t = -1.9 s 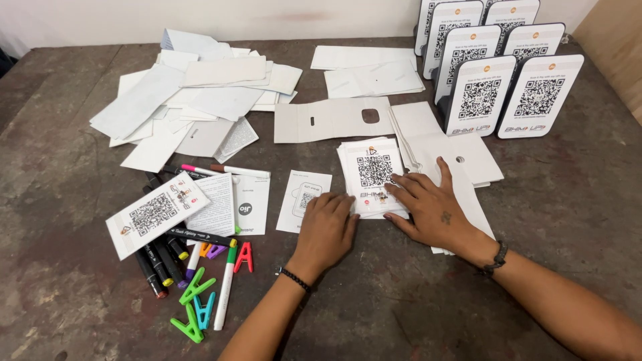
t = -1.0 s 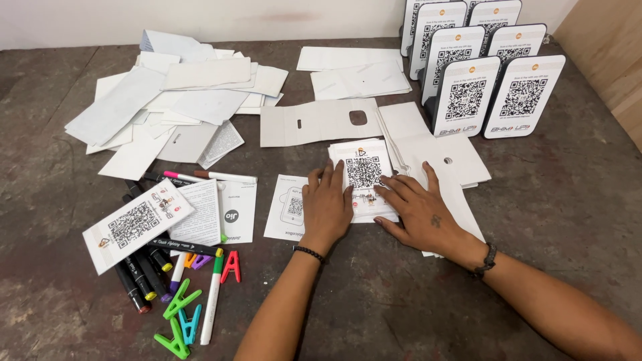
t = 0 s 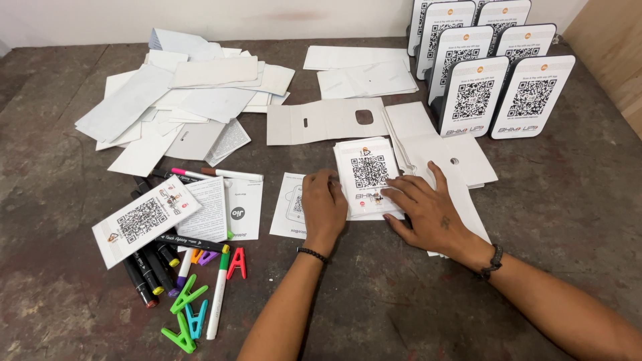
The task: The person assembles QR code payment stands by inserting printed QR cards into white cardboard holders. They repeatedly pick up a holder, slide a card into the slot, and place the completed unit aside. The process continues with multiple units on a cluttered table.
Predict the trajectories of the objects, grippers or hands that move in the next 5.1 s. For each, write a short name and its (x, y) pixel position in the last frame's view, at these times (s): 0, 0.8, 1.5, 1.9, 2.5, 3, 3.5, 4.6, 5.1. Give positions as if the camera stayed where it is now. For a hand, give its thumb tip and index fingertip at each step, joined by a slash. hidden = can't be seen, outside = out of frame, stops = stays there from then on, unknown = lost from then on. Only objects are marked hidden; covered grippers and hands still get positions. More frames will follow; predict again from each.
white Jio leaflet: (242, 208) (242, 208) (242, 208) (242, 208) (242, 208) (242, 208) (237, 212) (233, 219) (220, 207)
left hand: (333, 186)/(336, 176) (337, 186)/(337, 171) (340, 192)/(344, 172) (342, 194)/(344, 174) (323, 184)/(317, 169) (323, 189)/(306, 172) (283, 180)/(277, 171) (279, 177)/(273, 180) (262, 150)/(261, 150)
right hand: (388, 216)/(384, 192) (388, 222)/(382, 197) (386, 217)/(381, 198) (403, 198)/(405, 180) (404, 195)/(406, 180) (405, 193)/(406, 177) (305, 219)/(302, 211) (298, 229)/(294, 198) (295, 220)/(293, 205)

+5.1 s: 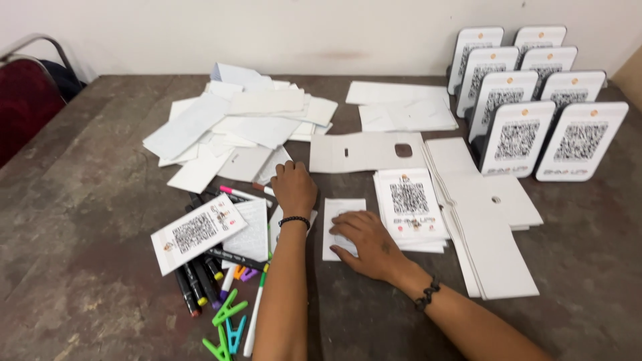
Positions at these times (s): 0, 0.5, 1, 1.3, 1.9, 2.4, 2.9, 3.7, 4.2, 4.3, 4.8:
folded cardboard holder with cutouts: (246, 163) (246, 163) (234, 165) (232, 127) (290, 189) (285, 155) (289, 141) (333, 147) (344, 146) (336, 152) (325, 161)
left hand: (304, 175)/(303, 175) (274, 161)/(266, 141) (264, 155)/(259, 139) (228, 136)/(226, 124) (348, 221)/(348, 198) (333, 207)/(309, 184) (307, 201)/(276, 185) (300, 202)/(276, 190) (299, 202)/(294, 194) (287, 204)/(275, 193) (278, 208)/(261, 195)
right hand: (334, 247)/(333, 231) (306, 213)/(309, 203) (307, 199)/(309, 195) (310, 186)/(310, 186) (341, 166)/(326, 172) (334, 174)/(326, 156) (327, 174)/(327, 163) (341, 162)/(351, 150) (352, 164)/(358, 149) (360, 162)/(367, 148) (364, 159)/(375, 147)

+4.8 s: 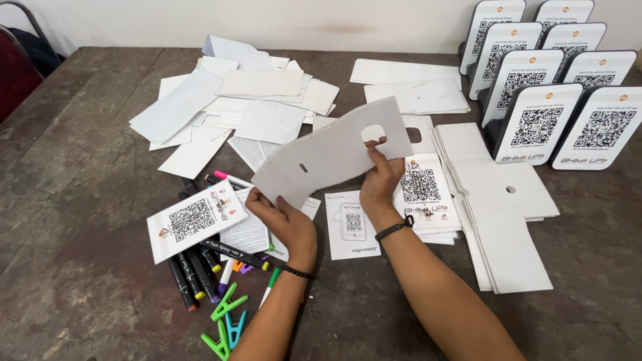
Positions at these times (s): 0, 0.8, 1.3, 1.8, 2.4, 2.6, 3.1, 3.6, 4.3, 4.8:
folded cardboard holder with cutouts: (333, 150) (318, 152) (316, 147) (384, 122) (372, 131) (370, 139) (368, 133) stops
left hand: (281, 200)/(263, 186) (266, 189)/(250, 175) (262, 186)/(247, 171) (328, 151)/(312, 124) (318, 150)/(293, 125) (325, 160)/(302, 129) (319, 156)/(300, 137) (316, 158)/(311, 143) (331, 161)/(324, 158) (322, 167)/(324, 156)
right hand: (373, 148)/(384, 135) (363, 146)/(375, 140) (368, 138)/(372, 133) (436, 115)/(448, 105) (428, 132)/(435, 110) (425, 136)/(429, 118) (423, 143)/(422, 124) (401, 155)/(399, 137) (392, 161)/(402, 131) (394, 158)/(403, 136)

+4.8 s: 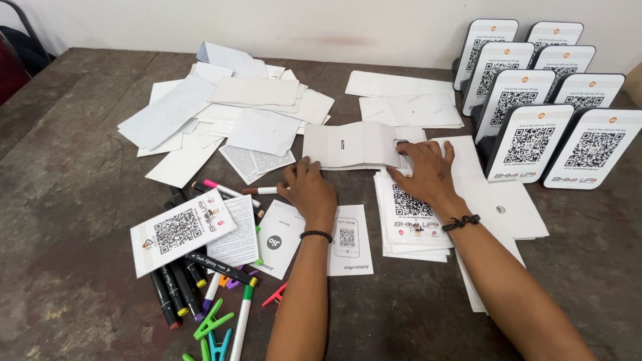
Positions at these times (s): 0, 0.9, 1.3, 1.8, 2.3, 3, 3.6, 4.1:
long white card strip: (183, 162) (183, 162) (183, 162) (188, 160) (268, 189) (293, 221) (300, 216) (286, 214)
left hand: (317, 179)/(319, 168) (311, 178)/(310, 163) (227, 157)/(214, 142) (195, 175)/(192, 175) (301, 222)/(298, 222) (226, 133)/(221, 136) (239, 116)/(219, 119) (55, 15)/(12, 4)
right hand: (390, 172)/(399, 150) (391, 172)/(402, 154) (386, 165)/(401, 151) (283, 180)/(285, 168) (270, 181)/(268, 187) (296, 207)/(290, 198) (295, 205)/(288, 197) (294, 202)/(288, 193)

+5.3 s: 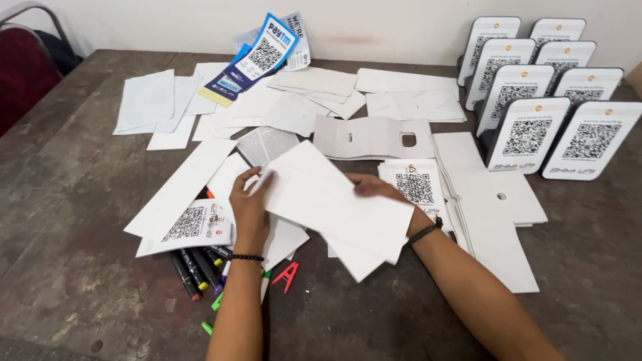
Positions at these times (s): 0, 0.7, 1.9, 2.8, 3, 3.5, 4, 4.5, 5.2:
long white card strip: (339, 204) (342, 142) (313, 150) (397, 128) (446, 101) (464, 62) (398, 32) (397, 50) (396, 62)
left hand: (267, 174)/(261, 168) (322, 197)/(305, 162) (309, 199)/(264, 162) (363, 160)/(312, 125) (367, 166)/(355, 141) (384, 182)/(383, 178) (371, 169)/(361, 147) (366, 166)/(362, 149) (368, 167)/(363, 151)
right hand: (351, 192)/(328, 178) (347, 186)/(354, 164) (325, 206)/(330, 207) (427, 180)/(428, 118) (418, 181)/(437, 108) (426, 137)/(459, 78) (420, 78)/(433, 22) (418, 76)/(413, 27) (419, 80)/(402, 61)

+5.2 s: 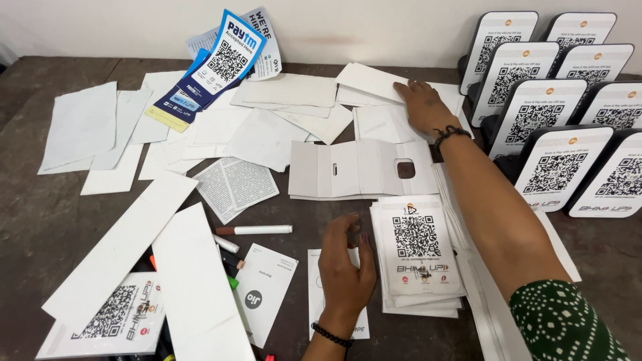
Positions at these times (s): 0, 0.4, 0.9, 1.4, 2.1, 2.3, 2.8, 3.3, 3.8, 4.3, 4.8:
long white card strip: (391, 88) (389, 91) (395, 70) (397, 70) (395, 95) (392, 94) (390, 92) (394, 98) stops
right hand: (418, 108)/(398, 84) (421, 106)/(396, 89) (430, 78)/(417, 62) (428, 84)/(421, 78) (427, 105)/(426, 105) (429, 102)/(431, 107) (422, 104)/(428, 105) (414, 117)/(416, 116) (427, 126)/(439, 111) (424, 138)/(438, 122) (426, 132)/(424, 116)

